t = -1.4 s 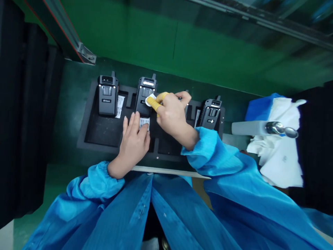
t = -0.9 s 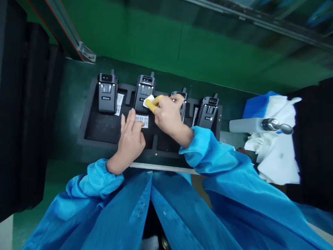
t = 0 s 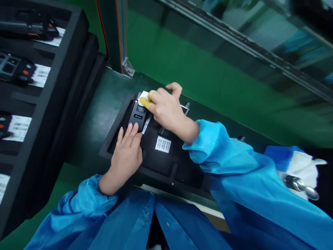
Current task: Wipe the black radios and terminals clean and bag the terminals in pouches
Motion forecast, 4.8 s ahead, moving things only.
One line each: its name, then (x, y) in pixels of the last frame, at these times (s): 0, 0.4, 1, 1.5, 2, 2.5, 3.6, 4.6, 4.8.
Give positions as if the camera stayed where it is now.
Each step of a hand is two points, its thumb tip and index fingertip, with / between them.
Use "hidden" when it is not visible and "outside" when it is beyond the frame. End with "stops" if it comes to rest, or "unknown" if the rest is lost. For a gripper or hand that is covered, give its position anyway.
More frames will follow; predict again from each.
small folded white wipe: (143, 98) (142, 93) (145, 97) (139, 115) (134, 115) (150, 120) (184, 142) (262, 194) (265, 197)
left hand: (136, 143)/(143, 134) (137, 144)/(144, 134) (137, 144)/(144, 134) (137, 145)/(142, 135) (135, 145)/(142, 136) (134, 144)/(141, 137) (122, 143)/(120, 127) (208, 189)/(225, 186) (213, 191)/(230, 190)
right hand: (148, 100)/(145, 106) (149, 94)/(146, 102) (150, 100)/(146, 105) (145, 116)/(141, 120) (141, 122)/(141, 128) (156, 125)/(150, 129) (195, 153)/(180, 147) (266, 204)/(254, 198) (247, 202)/(238, 196)

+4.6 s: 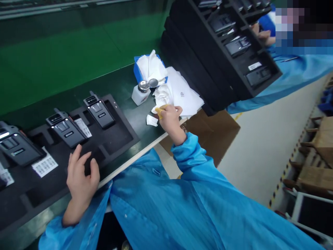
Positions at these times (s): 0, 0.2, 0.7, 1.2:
small folded white wipe: (152, 121) (150, 120) (144, 88) (92, 103)
left hand: (96, 160)/(93, 150) (99, 157)/(99, 148) (117, 138)/(119, 132) (116, 139)/(118, 129)
right hand: (161, 113)/(157, 117) (155, 124)/(151, 125) (153, 91)/(148, 97) (97, 103)/(95, 108)

